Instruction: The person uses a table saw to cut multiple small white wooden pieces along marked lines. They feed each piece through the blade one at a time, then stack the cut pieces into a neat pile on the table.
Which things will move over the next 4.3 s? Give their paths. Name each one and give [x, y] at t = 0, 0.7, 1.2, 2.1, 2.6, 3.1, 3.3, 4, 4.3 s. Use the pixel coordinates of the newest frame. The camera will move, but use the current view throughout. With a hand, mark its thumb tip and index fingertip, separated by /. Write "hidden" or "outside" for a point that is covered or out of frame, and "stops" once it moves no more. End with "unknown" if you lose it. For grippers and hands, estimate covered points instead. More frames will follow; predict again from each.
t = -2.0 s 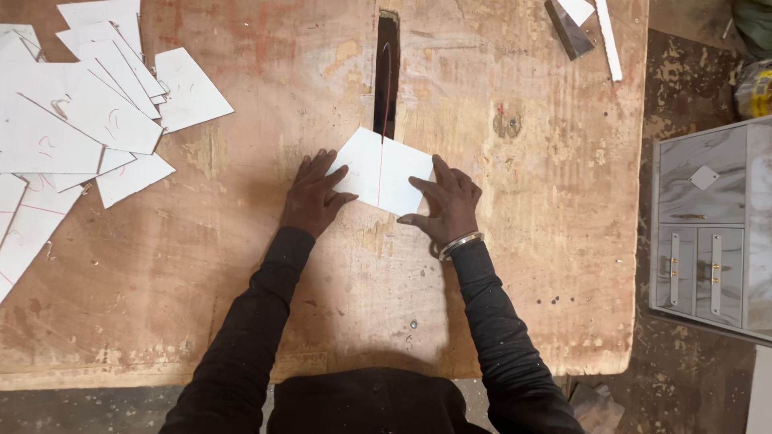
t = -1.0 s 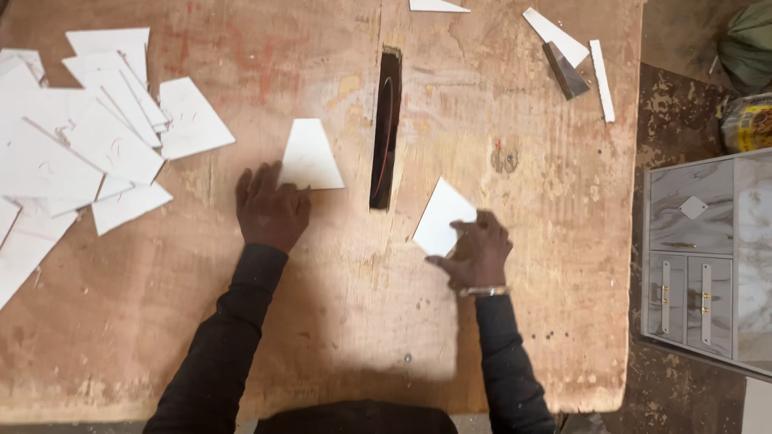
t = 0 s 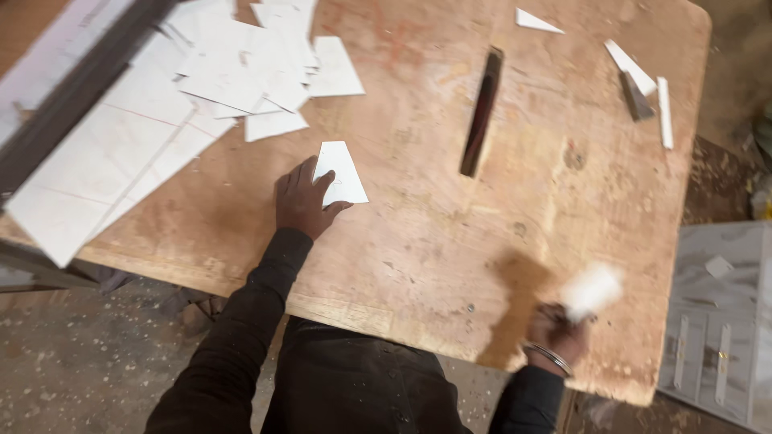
white trapezoid wooden piece: [340, 176] [304, 136] [306, 127] stops
white board with red cut lines: [96, 169] [96, 169] [96, 169] [128, 166] [420, 238] [474, 249] [473, 239] [486, 196] [485, 195]
left hand: [348, 202]/[332, 172] [163, 185]/[59, 154] [159, 246]/[55, 197] [169, 225]/[53, 197] [357, 291]/[337, 211] [421, 263]/[413, 215] [417, 248]/[416, 209] [436, 197]/[439, 168] [437, 197]/[439, 169]
right hand: [584, 311]/[570, 302] [294, 200]/[300, 160] [320, 223]/[325, 192] [359, 243]/[358, 220] [476, 256]/[491, 245] [465, 290]/[503, 261] [466, 278]/[504, 244] [474, 243]/[516, 198] [477, 243]/[517, 199]

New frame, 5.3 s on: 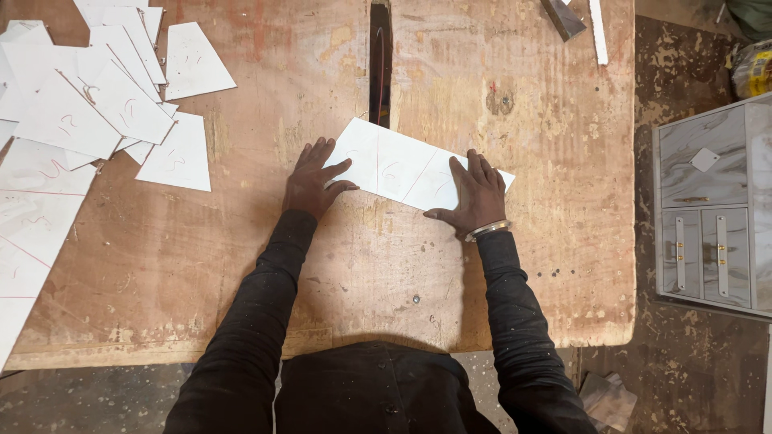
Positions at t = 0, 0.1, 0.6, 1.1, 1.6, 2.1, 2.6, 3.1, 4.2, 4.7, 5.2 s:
white board with red cut lines: [410, 171] [410, 171] [413, 141] [452, 101] [435, 220] [401, 193] [399, 167] [393, 159] [391, 155] [392, 156] [392, 130]
white trapezoid piece marked 5: hidden hidden hidden [345, 63] [319, 60] [124, 82] [128, 129] stops
left hand: [360, 186]/[354, 157] [359, 186]/[354, 157] [359, 157]/[353, 130] [336, 95]/[332, 76] [354, 98]/[322, 31] [250, 102]/[191, 42] [357, 209]/[340, 155] [355, 208]/[331, 152] [351, 203]/[332, 151] [350, 202]/[333, 151] [349, 176]/[333, 124]
right hand: [426, 217]/[457, 158] [426, 216]/[457, 159] [428, 190]/[458, 133] [447, 149]/[483, 97] [427, 264]/[458, 210] [406, 232]/[405, 194] [414, 203]/[426, 152] [407, 195]/[415, 145] [405, 193]/[418, 143] [407, 193]/[420, 147] [410, 168]/[423, 123]

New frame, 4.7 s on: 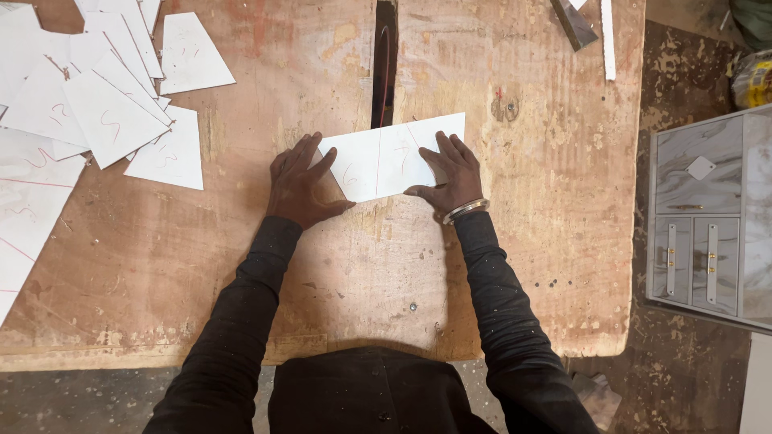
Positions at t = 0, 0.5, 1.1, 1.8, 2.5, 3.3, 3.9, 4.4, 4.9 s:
white board with red cut lines: [392, 158] [393, 130] [438, 85] [377, 191] [381, 165] [380, 163] [382, 134] [420, 74] [430, 209]
white trapezoid piece marked 6: hidden hidden [329, 83] [79, 97] stops
white trapezoid piece marked 7: hidden hidden hidden hidden hidden hidden hidden [353, 80] [303, 203]
left hand: [348, 204]/[332, 151] [348, 178]/[333, 124] [332, 129]/[302, 65] [362, 221]/[354, 176] [362, 193]/[358, 154] [361, 191]/[355, 154] [362, 164]/[355, 129] [361, 109]/[352, 72] [332, 224]/[292, 207]
right hand: [406, 196]/[421, 150] [410, 171]/[425, 125] [426, 131]/[446, 91] [387, 239]/[407, 188] [398, 215]/[418, 159] [399, 214]/[418, 157] [400, 187]/[421, 131] [413, 123]/[442, 76] [418, 233]/[461, 206]

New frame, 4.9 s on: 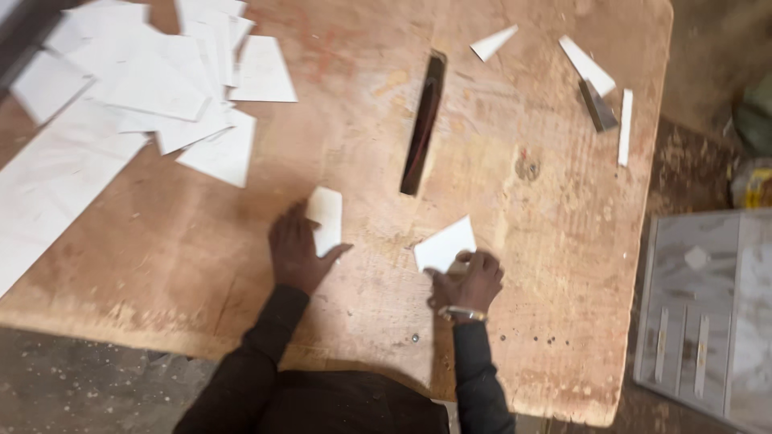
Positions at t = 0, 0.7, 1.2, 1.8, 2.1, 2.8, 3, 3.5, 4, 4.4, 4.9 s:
white board with red cut lines: [444, 247] [287, 144] [254, 131] stops
white trapezoid piece marked 7: [324, 219] [203, 112] [187, 98] stops
long white board with red cut lines: [54, 187] [54, 187] [85, 176] [138, 244] [301, 219] [431, 234] [435, 221] stops
left hand: [350, 244]/[316, 221] [178, 123]/[73, 97] [95, 234]/outside [119, 301]/[93, 293] [329, 319]/[316, 284] [372, 238]/[375, 201] [375, 218]/[379, 187] [373, 219]/[375, 184] [377, 216]/[376, 179] [376, 210]/[375, 175] [371, 214]/[372, 180]
right hand: [427, 269]/[472, 250] [309, 173]/[312, 169] [320, 254]/[326, 233] [342, 284]/[341, 268] [336, 297]/[379, 237] [414, 279]/[421, 222] [417, 262]/[444, 204] [419, 259]/[442, 210] stops

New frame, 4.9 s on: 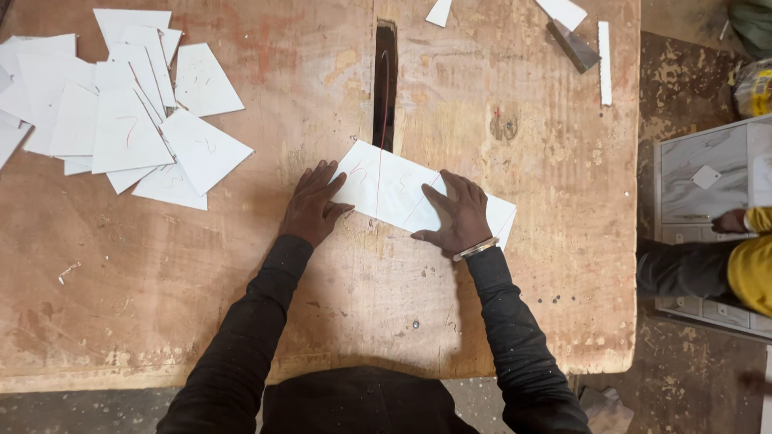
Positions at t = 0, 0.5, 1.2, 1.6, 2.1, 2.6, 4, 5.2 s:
long white board with red cut lines: [421, 195] [422, 193] [423, 145] [457, 116] [454, 238] [399, 223] [398, 180] [400, 167]
white trapezoid piece marked 5: hidden hidden hidden [351, 86] [329, 106] [77, 151] [45, 165] [45, 165]
left hand: [352, 206]/[345, 172] [353, 203]/[346, 170] [358, 152]/[349, 120] [346, 115]/[337, 86] [360, 125]/[293, 89] [250, 147]/[158, 111] [359, 213]/[339, 162] [354, 201]/[337, 154]
right hand: [416, 241]/[425, 188] [418, 238]/[427, 185] [419, 191]/[429, 137] [438, 153]/[454, 102] [427, 269]/[453, 218] [388, 266]/[385, 216] [422, 213]/[433, 160] [424, 201]/[436, 151]

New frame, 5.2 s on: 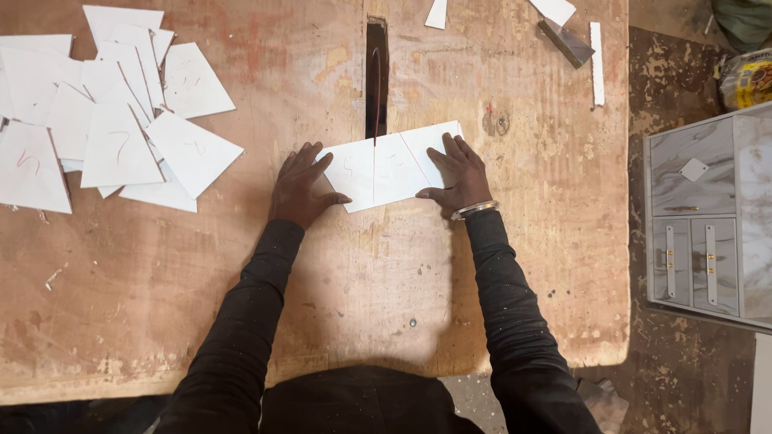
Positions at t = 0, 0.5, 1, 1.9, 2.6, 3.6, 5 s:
long white board with red cut lines: [393, 165] [397, 123] [450, 143] [378, 200] [378, 182] [380, 181] [412, 108]
white tapered piece with red numeral: hidden hidden [311, 123] [93, 128] stops
left hand: [348, 200]/[329, 154] [351, 151]/[332, 105] [340, 155]/[286, 108] [352, 227]/[333, 172] [352, 201]/[345, 166] [349, 200]/[343, 169] [350, 129]/[342, 98]
right hand: [418, 199]/[429, 148] [419, 158]/[432, 106] [444, 177]/[470, 141] [384, 240]/[409, 197] [393, 227]/[418, 170] [399, 229]/[421, 173] [408, 155]/[437, 105]

